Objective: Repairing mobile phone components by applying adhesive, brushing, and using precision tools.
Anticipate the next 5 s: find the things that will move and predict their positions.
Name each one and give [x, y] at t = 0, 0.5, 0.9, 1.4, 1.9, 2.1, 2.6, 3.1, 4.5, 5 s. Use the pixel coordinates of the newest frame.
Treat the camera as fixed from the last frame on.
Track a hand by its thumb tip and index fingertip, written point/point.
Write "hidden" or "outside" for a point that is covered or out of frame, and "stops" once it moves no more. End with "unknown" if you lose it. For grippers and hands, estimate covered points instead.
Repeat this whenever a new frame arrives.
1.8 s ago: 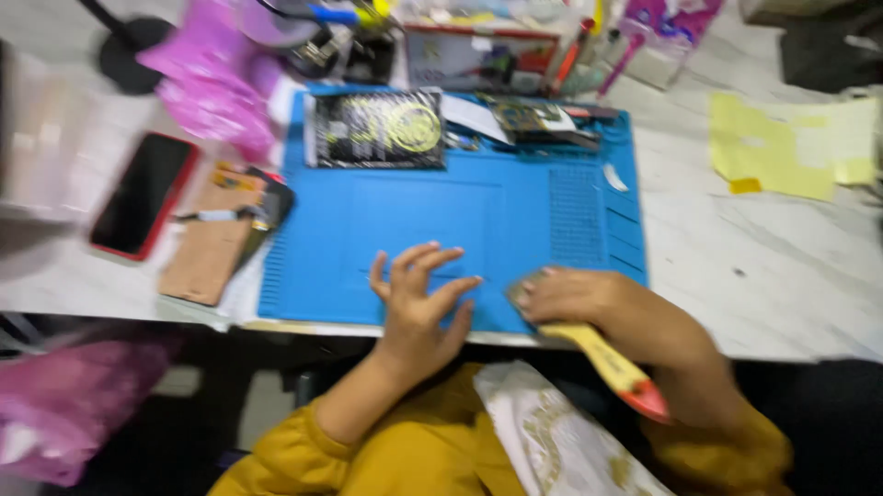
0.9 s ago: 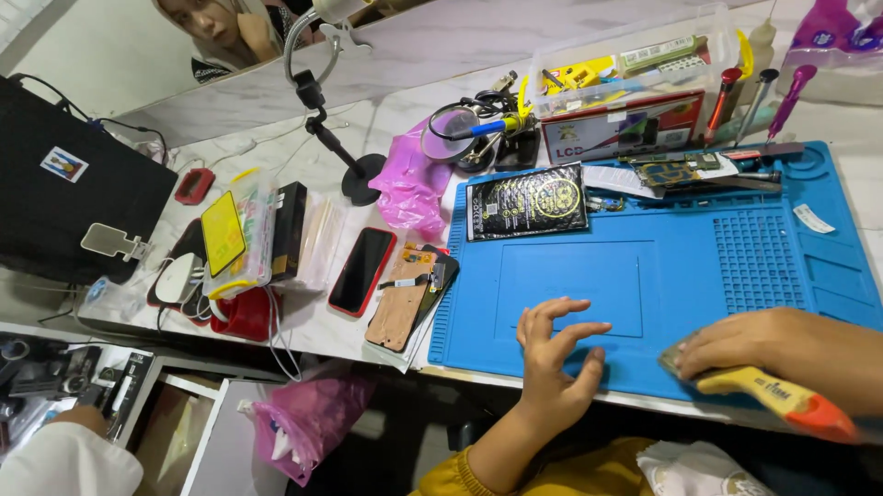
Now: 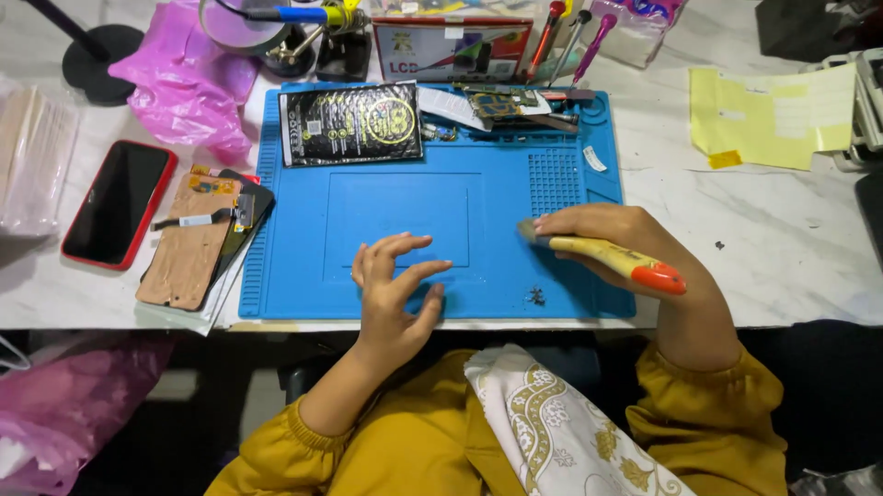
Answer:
paintbrush with yellow handle and orange tip: [600, 252] [601, 256] [576, 286] [634, 275] [683, 270] [686, 266] [660, 248] [641, 234] [600, 292] [575, 305]
left hand: [441, 287]/[453, 268] [484, 300]/[487, 289] [505, 299]/[506, 290] [527, 301]/[528, 303] [532, 295]/[531, 308] [523, 299]/[524, 309] [6, 402]/[3, 394] [23, 433]/[33, 429] [231, 291]/[144, 257] [192, 293]/[139, 273]
right hand: [558, 256]/[537, 240] [568, 266]/[565, 243] [548, 278]/[552, 258] [585, 264]/[596, 245] [631, 260]/[640, 242] [639, 252]/[650, 236] unknown

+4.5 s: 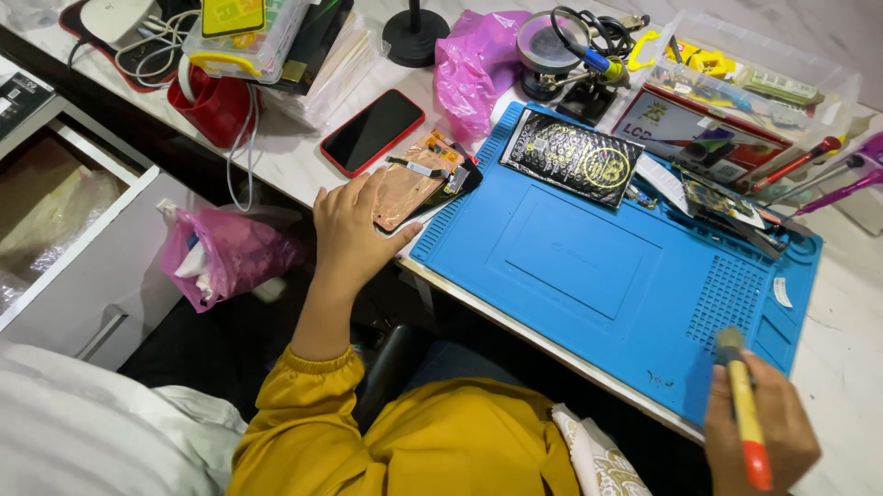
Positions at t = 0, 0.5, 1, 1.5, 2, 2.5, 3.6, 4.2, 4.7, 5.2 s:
paintbrush with yellow handle and orange tip: [741, 397] [702, 392] outside [855, 377] [875, 354] stops
copper-backed phone display panel: [408, 186] [394, 182] [348, 140] [314, 129] [298, 121] [458, 164] [569, 275] [569, 275] [574, 275] [581, 272]
black screen protector pack with gold print: [455, 186] [455, 186] [455, 186] [455, 186] [455, 186] [455, 186] [433, 193] [418, 188] [413, 180] [413, 180]
display flex cable with white label: [426, 171] [426, 171] [426, 171] [426, 171] [426, 171] hidden [415, 168] [412, 166] [410, 158] [410, 158]
left hand: [418, 225]/[381, 170] [390, 212]/[368, 179] [388, 173]/[311, 109] [341, 142]/[251, 92] [282, 118]/[222, 89] [438, 164]/[411, 117] [449, 238]/[424, 177] [402, 223]/[396, 190] [536, 311]/[553, 250] [570, 302]/[584, 240]
right hand: [719, 365]/[747, 355] [690, 367]/[713, 352] outside [853, 346]/outside [767, 260]/[786, 236] [759, 267]/[776, 245] [762, 272]/[775, 252] [760, 271]/[773, 251] [751, 270]/[767, 247] [756, 260]/[766, 256]

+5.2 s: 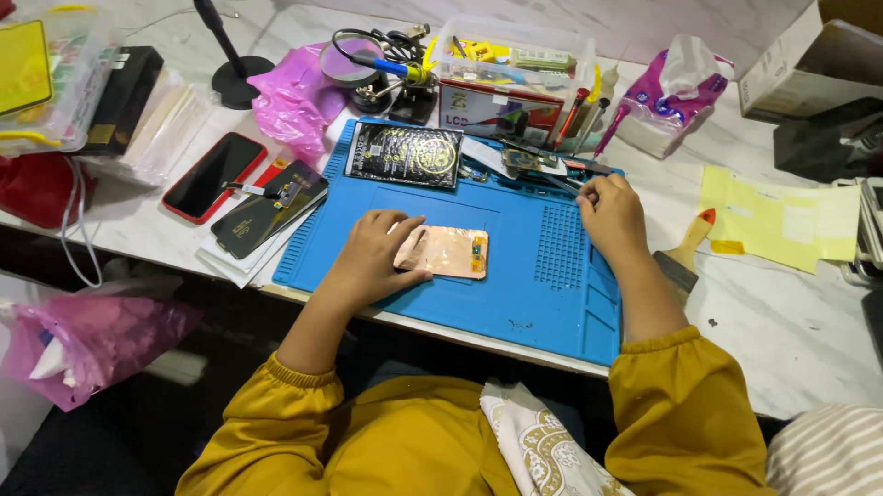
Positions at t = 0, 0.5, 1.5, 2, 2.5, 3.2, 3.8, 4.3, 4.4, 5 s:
copper-backed phone display panel: [441, 251] [492, 260] stops
metal tweezers: [568, 180] [620, 175] [631, 166] [607, 178] [580, 197] [542, 220] [534, 226] [536, 220] [535, 218] [536, 229]
left hand: [431, 279]/[425, 219] [470, 289]/[484, 235] [451, 276]/[478, 233] [450, 247]/[489, 228] [469, 237]/[480, 237] [476, 256]/[488, 238] [477, 260]/[490, 235] stops
right hand: [580, 201]/[585, 196] [667, 160]/[669, 165] [604, 171]/[608, 172] [599, 164]/[588, 177] [562, 193]/[578, 189] [519, 228]/[532, 220] [512, 227]/[520, 226] [523, 226]/[527, 213] [521, 224]/[525, 213] [511, 235]/[520, 233]

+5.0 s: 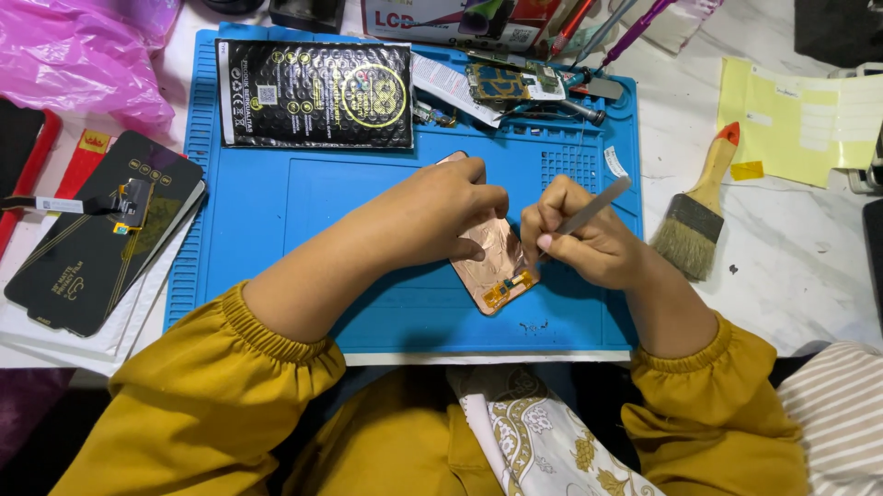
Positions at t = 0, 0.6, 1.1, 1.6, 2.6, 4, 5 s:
metal tweezers: [573, 225] [584, 206] [576, 202] [567, 183] [570, 264] [558, 295] [546, 225]
left hand: [479, 255]/[496, 217] [483, 256]/[505, 252] stops
right hand: [533, 234]/[548, 232] [548, 213]/[562, 214] [546, 212]/[552, 211] [546, 199]/[548, 186] [537, 258]/[534, 257] [531, 275]/[526, 282] [524, 239]/[521, 242]

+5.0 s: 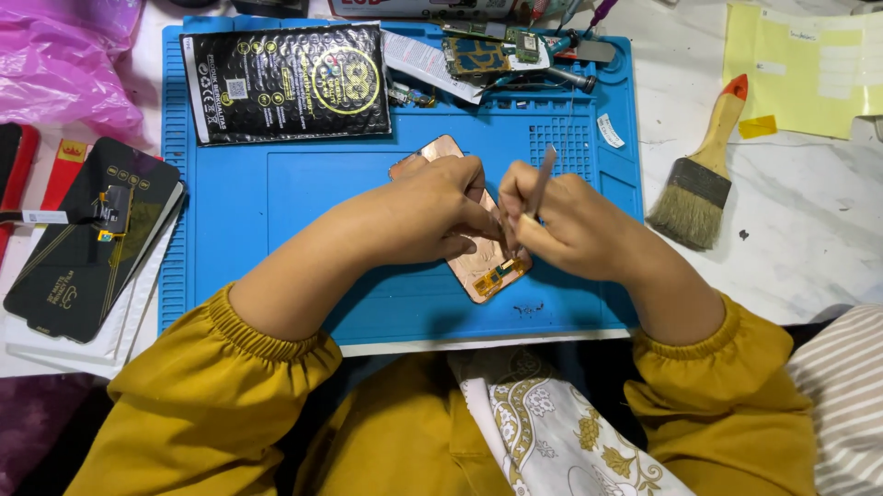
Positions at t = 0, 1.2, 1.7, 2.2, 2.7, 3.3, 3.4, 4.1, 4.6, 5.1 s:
metal tweezers: [534, 203] [553, 179] [548, 299] [557, 202] [542, 186] [554, 262] [559, 220] [546, 219] [548, 258] [541, 201]
right hand: [511, 219]/[508, 222] [525, 198]/[523, 195] [507, 268]/[495, 279] [516, 210]/[518, 213] [512, 205]/[509, 201] [507, 250]/[506, 263] [518, 221]/[517, 232] [506, 232]/[504, 235] [502, 255]/[501, 264] [504, 216]/[502, 218]

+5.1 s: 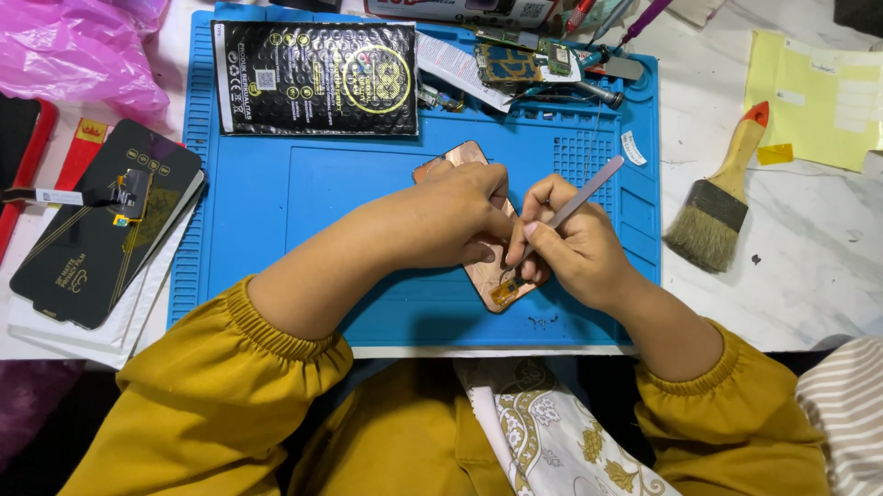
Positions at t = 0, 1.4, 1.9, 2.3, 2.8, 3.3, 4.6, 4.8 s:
metal tweezers: [566, 212] [550, 357] [557, 217] [578, 212] [647, 177] [643, 175] [627, 182] [625, 182]
smartphone in red case: [19, 156] [19, 156] [19, 156] [19, 156] [19, 156] [28, 118] outside outside
left hand: [488, 255]/[501, 247] [487, 260]/[507, 202] [487, 260]/[507, 203] [495, 258]/[512, 206] [271, 97]/[254, 40] [26, 175]/outside outside outside
right hand: [527, 224]/[525, 226] [501, 313]/[486, 313] [526, 223]/[532, 220] [540, 216]/[559, 200] [617, 166]/[643, 153] [609, 167]/[635, 154] [605, 172]/[627, 154] [604, 171]/[623, 153]

